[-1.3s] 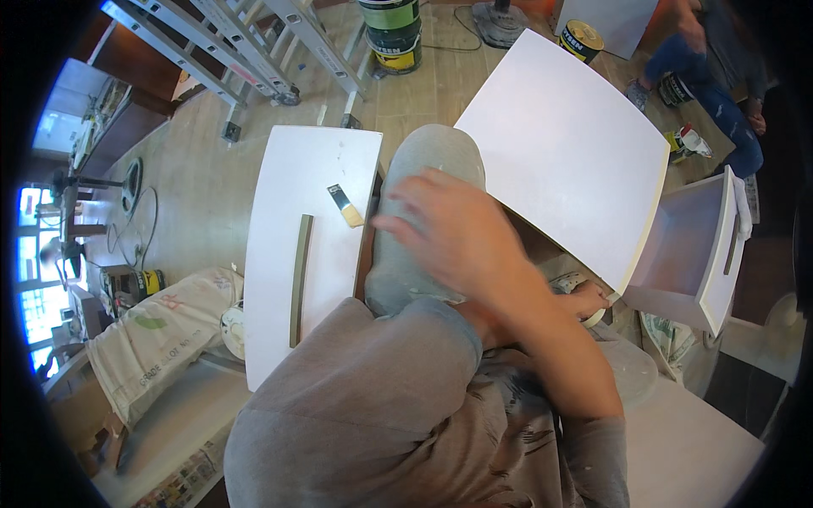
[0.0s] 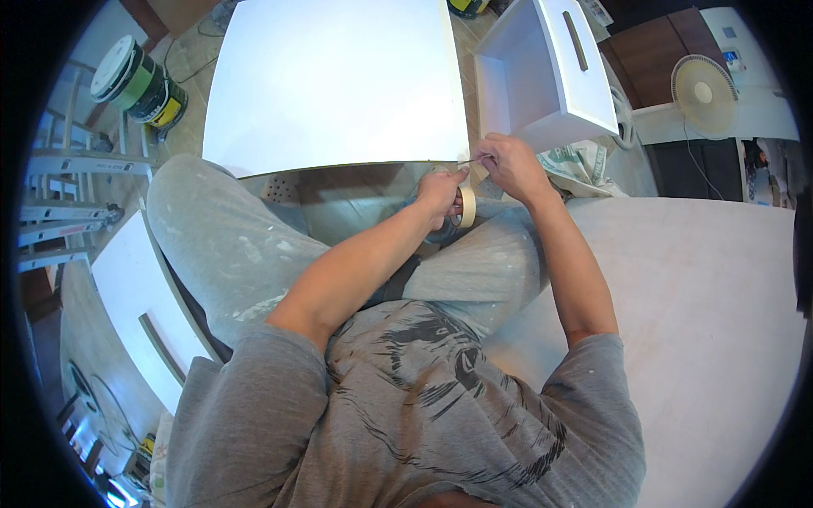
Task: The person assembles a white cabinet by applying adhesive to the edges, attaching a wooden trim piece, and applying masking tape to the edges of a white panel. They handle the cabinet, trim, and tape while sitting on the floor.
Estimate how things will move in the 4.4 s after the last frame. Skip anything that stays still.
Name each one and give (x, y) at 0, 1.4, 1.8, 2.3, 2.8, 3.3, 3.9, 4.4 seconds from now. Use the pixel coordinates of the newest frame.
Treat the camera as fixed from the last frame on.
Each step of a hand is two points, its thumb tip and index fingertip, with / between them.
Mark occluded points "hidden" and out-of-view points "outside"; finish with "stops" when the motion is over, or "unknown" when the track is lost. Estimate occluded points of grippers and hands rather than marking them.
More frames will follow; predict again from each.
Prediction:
white square panel: (337, 79) (337, 79) (337, 79) (337, 79) (337, 79) (337, 79) (338, 73) outside
masking tape roll: (464, 207) (464, 204) (459, 215) (462, 202) (274, 41) (182, 101) hidden hidden
small dark scraper blade: (471, 161) (464, 159) (459, 161) (588, 93) (554, 78) (488, 62) (478, 56) outside
left hand: (468, 168)/(464, 184) (467, 170)/(464, 183) (469, 178)/(463, 190) (480, 196)/(475, 186) (275, 24)/outside (188, 71)/(190, 67) (232, 42)/(236, 61) (117, 17)/outside
right hand: (484, 158)/(481, 157) (480, 163)/(476, 157) (474, 166)/(468, 161) (593, 107)/(593, 95) (549, 85)/(543, 75) (475, 67)/(473, 66) (451, 55)/(454, 65) outside

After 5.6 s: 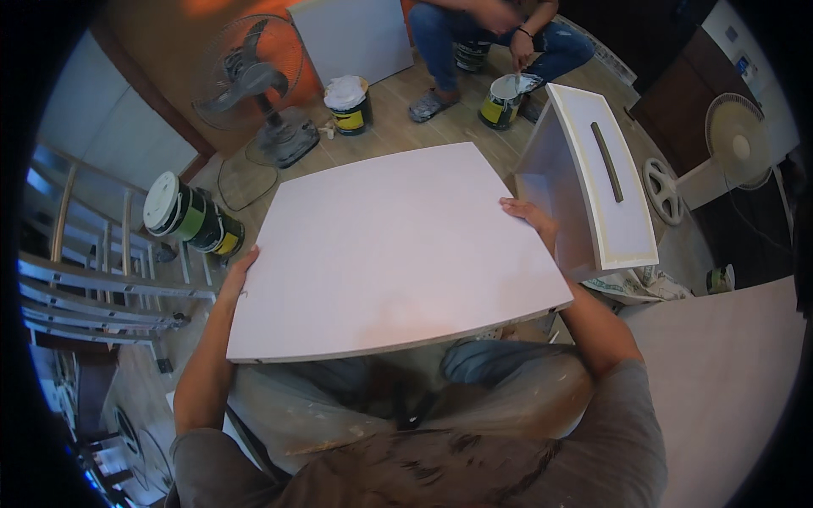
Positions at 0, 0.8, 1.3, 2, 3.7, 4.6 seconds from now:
masking tape roll: hidden hidden hidden (282, 255) (488, 198) (497, 200)
small dark scraper blade: hidden hidden (552, 264) (547, 238) (506, 215) (515, 217)
left hand: (257, 246)/(272, 252) (267, 261)/(283, 266) (272, 260)/(280, 269) (304, 269)/(317, 261) (450, 134)/(445, 132) (455, 130)/(445, 126)
right hand: (505, 226)/(504, 210) (509, 246)/(499, 227) (536, 262)/(524, 266) (527, 240)/(509, 239) (489, 209)/(490, 209) (498, 206)/(498, 195)

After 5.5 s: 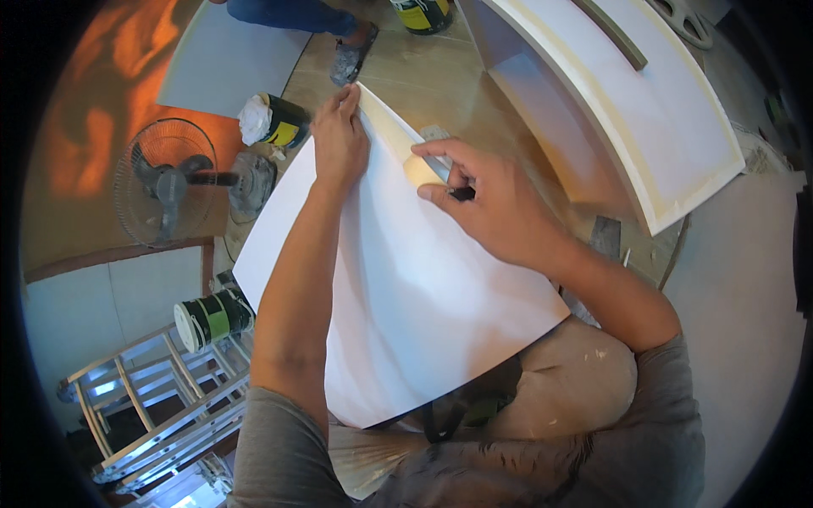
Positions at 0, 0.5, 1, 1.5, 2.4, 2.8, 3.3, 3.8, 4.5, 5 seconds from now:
masking tape roll: (427, 177) (517, 258) (577, 328) (575, 336) (571, 332) (570, 328) (574, 332) (601, 354) (568, 330) (566, 327)
small dark scraper blade: (462, 193) (542, 244) (600, 333) hidden hidden hidden hidden (637, 360) hidden hidden
left hand: (349, 110)/(356, 88) (352, 105)/(357, 80) (352, 105)/(358, 78) (348, 102)/(355, 77) (347, 98)/(354, 77) (349, 106)/(357, 79) (353, 103)/(358, 85) (358, 105)/(362, 84) (365, 122)/(373, 94) (368, 141)/(388, 104)
right hand: (429, 193)/(428, 160) (502, 247)/(498, 222) (566, 320)/(566, 298) (569, 324)/(569, 328) (565, 316)/(562, 320) (565, 314)/(563, 319) (570, 320)/(570, 325) (605, 336)/(599, 339) (568, 315)/(564, 321) (565, 314)/(563, 318)

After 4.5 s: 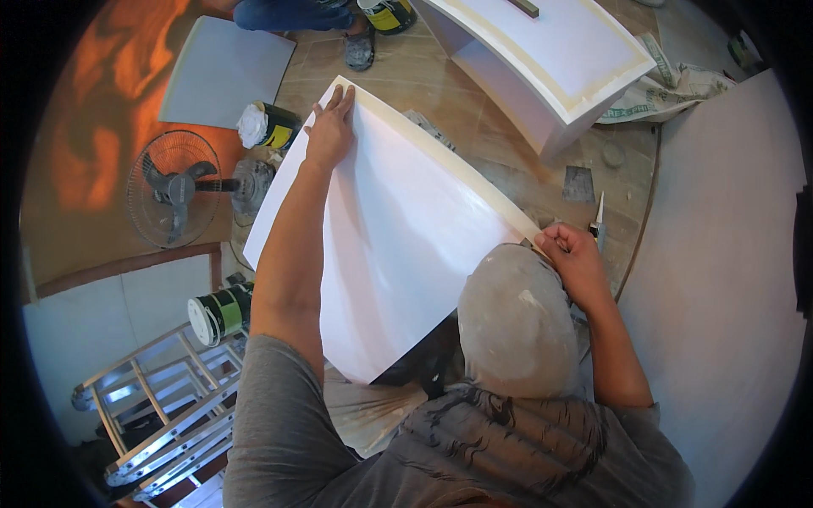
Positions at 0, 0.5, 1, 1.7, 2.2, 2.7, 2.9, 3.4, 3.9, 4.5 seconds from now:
left hand: (349, 109)/(354, 86) (353, 124)/(367, 92) (359, 129)/(378, 97) (390, 150)/(409, 118) (391, 152)/(411, 122) (395, 150)/(412, 121) (397, 149)/(413, 122) (397, 150)/(411, 121) (491, 236)/(506, 197) (522, 259)/(534, 229)
right hand: (540, 237)/(539, 245) (538, 238)/(538, 244) (538, 237)/(541, 244) (537, 236)/(539, 244) (536, 235)/(538, 241) (537, 233)/(537, 237) (537, 234)/(538, 237) (537, 232)/(539, 237) (532, 229)/(534, 234) (546, 229)/(534, 222)

